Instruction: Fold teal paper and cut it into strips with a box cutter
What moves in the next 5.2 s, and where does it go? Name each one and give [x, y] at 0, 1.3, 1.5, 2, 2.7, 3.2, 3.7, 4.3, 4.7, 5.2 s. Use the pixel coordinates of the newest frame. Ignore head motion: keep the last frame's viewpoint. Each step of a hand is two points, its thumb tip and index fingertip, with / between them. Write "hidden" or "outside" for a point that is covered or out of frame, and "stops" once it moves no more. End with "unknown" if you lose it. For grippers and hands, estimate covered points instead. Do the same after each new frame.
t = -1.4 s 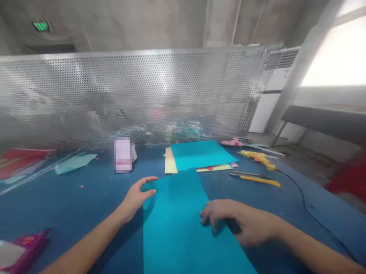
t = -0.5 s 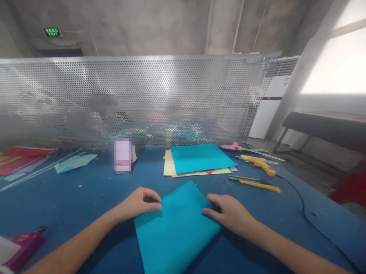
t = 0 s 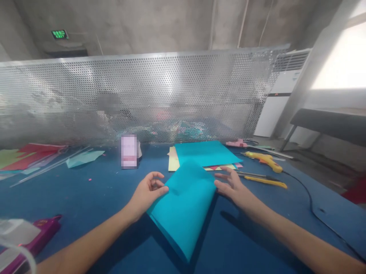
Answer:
teal paper sheet: [186, 207] [197, 213] [194, 216] [193, 214] [193, 216] [193, 215] [186, 217] [186, 217] [188, 217] [189, 219]
left hand: [171, 188]/[164, 179] [182, 201]/[175, 187] [182, 206]/[176, 197] [177, 205]/[177, 205] [174, 210]/[177, 207] [174, 210]/[176, 208] [166, 206]/[168, 207] [165, 210]/[177, 212] [183, 242]/[181, 210] [184, 245]/[184, 207]
right hand: [217, 176]/[220, 167] [206, 197]/[214, 166] [199, 225]/[183, 197] [198, 254]/[177, 207] [202, 257]/[178, 214] [201, 257]/[178, 216] [191, 217]/[182, 207] [190, 218]/[181, 206] [195, 223]/[193, 189] [199, 192]/[194, 184]

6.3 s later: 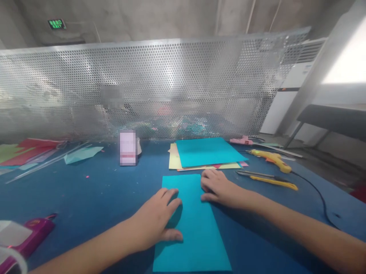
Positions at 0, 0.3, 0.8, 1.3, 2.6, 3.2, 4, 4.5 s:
teal paper sheet: [188, 216] [187, 216] [187, 214] [187, 215] [170, 195] stops
yellow box cutter: [272, 181] [272, 181] [272, 181] [272, 181] [272, 181] [223, 183] [213, 177] [224, 178]
left hand: [183, 243]/[183, 206] [183, 241]/[184, 205] [180, 237]/[188, 206] [181, 235]/[187, 206] [181, 225]/[179, 213] [186, 233]/[184, 204] [184, 223]/[185, 204] [185, 225]/[186, 205]
right hand: [200, 200]/[207, 193] [196, 174]/[203, 172] [209, 242]/[209, 209] [200, 217]/[194, 186] [253, 181]/[240, 169] [231, 203]/[209, 178] [219, 175]/[210, 177] [221, 172]/[218, 182]

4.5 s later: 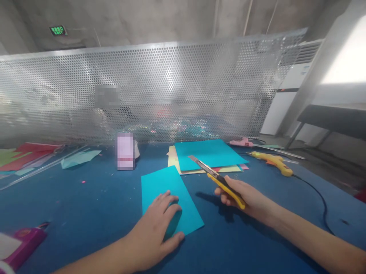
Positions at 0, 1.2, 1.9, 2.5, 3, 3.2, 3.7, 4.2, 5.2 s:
teal paper sheet: [168, 199] [168, 199] [164, 201] [163, 201] [168, 204] [171, 208] [169, 207] [170, 211] [167, 210]
yellow box cutter: [222, 184] [223, 184] [228, 204] [227, 204] [223, 222] [220, 219] [225, 226] [233, 214] [229, 202]
left hand: [182, 235]/[183, 213] [174, 234]/[184, 207] [170, 205]/[174, 196] [171, 203]/[169, 191] [161, 188]/[156, 174] [160, 188]/[155, 180] [193, 211]/[192, 188] [195, 213]/[194, 191] [192, 215]/[190, 189]
right hand: [220, 176]/[217, 188] [223, 189]/[230, 197] [241, 209]/[228, 203] [241, 211]/[225, 203] [237, 239]/[210, 219] [232, 230]/[214, 223] [241, 239]/[217, 231] [239, 228]/[220, 220] [241, 213]/[221, 210]

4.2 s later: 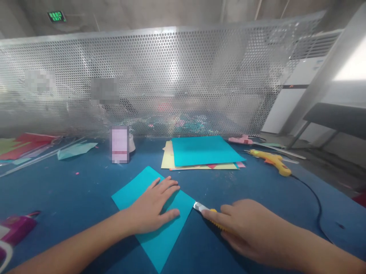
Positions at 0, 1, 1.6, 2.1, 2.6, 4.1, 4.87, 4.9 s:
yellow box cutter: [214, 216] [213, 203] [205, 197] [199, 193] [199, 201] [172, 185] [161, 178] [161, 178]
left hand: [180, 210]/[182, 188] [178, 212]/[179, 185] [177, 212]/[177, 183] [177, 215]/[177, 184] [165, 190]/[159, 173] [162, 190]/[155, 171] stops
right hand: [225, 228]/[205, 219] [228, 212]/[208, 208] [219, 205]/[198, 200] [214, 203]/[193, 196] [216, 213]/[195, 205] [185, 192]/[170, 186] [167, 183]/[159, 178] [167, 183]/[158, 178]

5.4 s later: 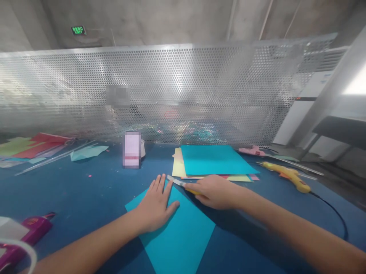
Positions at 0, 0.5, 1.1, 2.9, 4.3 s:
teal paper sheet: [171, 225] [171, 223] [174, 224] [169, 236] [169, 236]
teal paper sheet: [215, 160] [215, 160] [215, 158] [206, 212] [206, 207]
yellow box cutter: [192, 189] [275, 199] [287, 204] stops
left hand: [180, 201]/[173, 180] [179, 200]/[175, 183] [165, 187]/[166, 188] [173, 178]/[172, 162] [185, 181]/[183, 186]
right hand: [198, 196]/[186, 188] [273, 196]/[266, 190] [219, 178]/[217, 171] [226, 182]/[221, 184] [225, 179]/[241, 185]

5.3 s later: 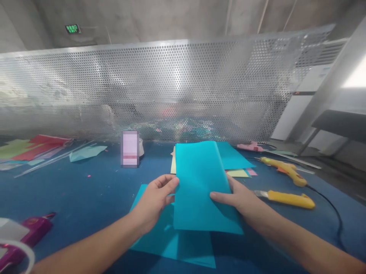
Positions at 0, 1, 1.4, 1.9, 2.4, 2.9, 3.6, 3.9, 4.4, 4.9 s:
teal paper sheet: [203, 186] [202, 183] [202, 183] [189, 182] [189, 197] [189, 200] stops
left hand: [179, 177]/[177, 181] [181, 181]/[178, 179] [180, 181]/[178, 178] [176, 181]/[170, 175] [173, 194]/[175, 191] [170, 196]/[174, 197] [169, 198]/[175, 205] [169, 198]/[174, 206] [178, 216]/[177, 203] [178, 216]/[178, 200]
right hand: [209, 191]/[205, 173] [209, 190]/[207, 170] [208, 189]/[207, 170] [210, 183]/[215, 158] [199, 236]/[182, 216] [199, 237]/[181, 220] [202, 211]/[190, 199] [206, 191]/[198, 182] [206, 188]/[200, 179] [214, 228]/[198, 205]

